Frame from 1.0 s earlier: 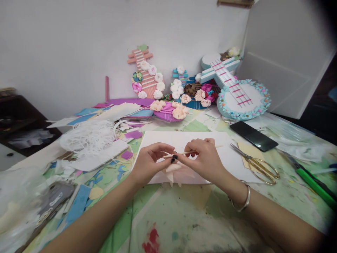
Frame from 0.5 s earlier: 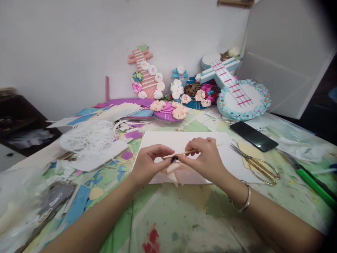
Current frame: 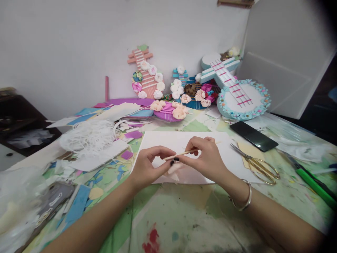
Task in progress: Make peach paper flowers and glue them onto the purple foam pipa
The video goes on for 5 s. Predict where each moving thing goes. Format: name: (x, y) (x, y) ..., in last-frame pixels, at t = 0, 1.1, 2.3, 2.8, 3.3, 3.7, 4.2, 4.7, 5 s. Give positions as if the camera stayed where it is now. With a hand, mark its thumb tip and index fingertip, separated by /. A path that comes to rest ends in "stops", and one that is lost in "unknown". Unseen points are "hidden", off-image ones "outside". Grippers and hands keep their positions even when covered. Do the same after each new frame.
peach paper flower: (175, 167) (172, 159) (175, 152) (176, 152) (176, 153) (177, 153) (176, 156) stops
right hand: (178, 154)/(190, 156) (178, 156)/(187, 154) stops

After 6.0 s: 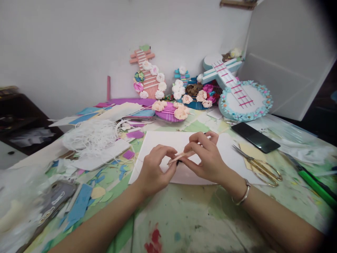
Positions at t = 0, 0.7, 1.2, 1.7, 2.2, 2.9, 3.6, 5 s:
peach paper flower: (177, 158) (179, 162) (179, 161) (177, 161) (180, 159) (186, 167) (185, 167) (183, 170)
thin wooden skewer: (190, 150) (187, 153) (187, 144) (191, 134) (188, 134) (197, 136) stops
left hand: (173, 161)/(179, 156) (177, 163)/(179, 162) (175, 160)/(176, 158) (177, 155)/(175, 154) (177, 158)/(176, 156) (182, 165)/(182, 163) (182, 166)/(181, 165) (180, 172)/(176, 167)
right hand: (183, 156)/(187, 153) (182, 158)/(185, 156) (187, 151)/(186, 148) (180, 154)/(181, 158) (185, 147)/(186, 149) (188, 143)/(188, 145) (186, 145)/(187, 147) (188, 148)/(189, 148)

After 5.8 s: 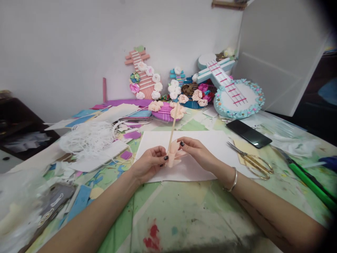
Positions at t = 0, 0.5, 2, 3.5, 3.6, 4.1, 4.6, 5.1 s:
peach paper flower: (173, 154) (175, 158) (176, 160) stops
thin wooden skewer: (173, 127) (179, 136) (184, 139) (187, 135) stops
left hand: (170, 160)/(164, 156) (172, 163)/(165, 158) (174, 167)/(166, 161) (175, 164)/(174, 160) (175, 165)/(174, 160) (175, 165)/(172, 160) stops
right hand: (180, 145)/(175, 144) (179, 147)/(172, 148) (179, 148)/(176, 150) (180, 147)/(180, 150) (180, 147)/(179, 149) (179, 147)/(178, 149) stops

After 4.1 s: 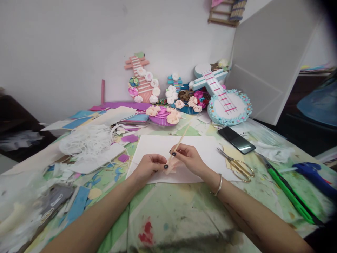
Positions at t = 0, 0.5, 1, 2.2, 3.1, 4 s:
left hand: (168, 168)/(166, 164) (168, 169)/(166, 165) (169, 169)/(165, 165) (169, 171)/(165, 166) (170, 168)/(166, 163) (170, 162)/(167, 162)

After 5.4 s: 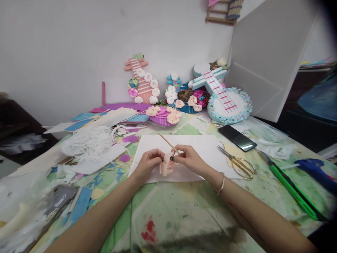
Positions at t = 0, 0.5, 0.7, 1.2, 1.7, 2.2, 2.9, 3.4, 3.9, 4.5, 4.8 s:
peach paper flower: (167, 166) (169, 171) (170, 170) (170, 166) (172, 164) (173, 162) (171, 169) (168, 167) stops
thin wooden skewer: (173, 148) (174, 147) (174, 148) (172, 150) (174, 148) (175, 147) (174, 148) (175, 143) (177, 146) (191, 129) (187, 143)
left hand: (162, 163)/(164, 160) (170, 160)/(169, 157) (172, 163)/(169, 158) (170, 160)/(163, 158) (171, 163)/(167, 161) (170, 161)/(168, 160) (171, 159)/(167, 159) (168, 157)/(165, 157) stops
right hand: (171, 159)/(172, 157) (170, 158)/(172, 160) (171, 158)/(171, 160) (170, 163)/(171, 161) (171, 160)/(173, 158) (171, 158)/(174, 157) (171, 157)/(170, 153) (177, 147)/(173, 150) (177, 147)/(174, 148) (189, 140)/(188, 127) (187, 142)/(184, 141)

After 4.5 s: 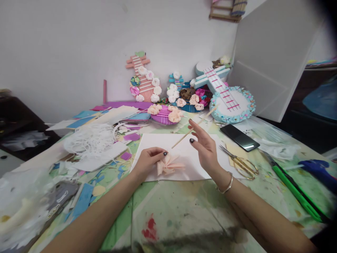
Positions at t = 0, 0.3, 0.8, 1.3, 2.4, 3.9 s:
thin wooden skewer: (193, 128) (188, 141) (180, 153) (180, 153) (180, 153) (186, 156)
right hand: (191, 139)/(190, 125) (189, 141)/(186, 140) (183, 153)/(177, 155) (182, 152)/(177, 155) (178, 150)/(182, 157) (176, 159)/(174, 159)

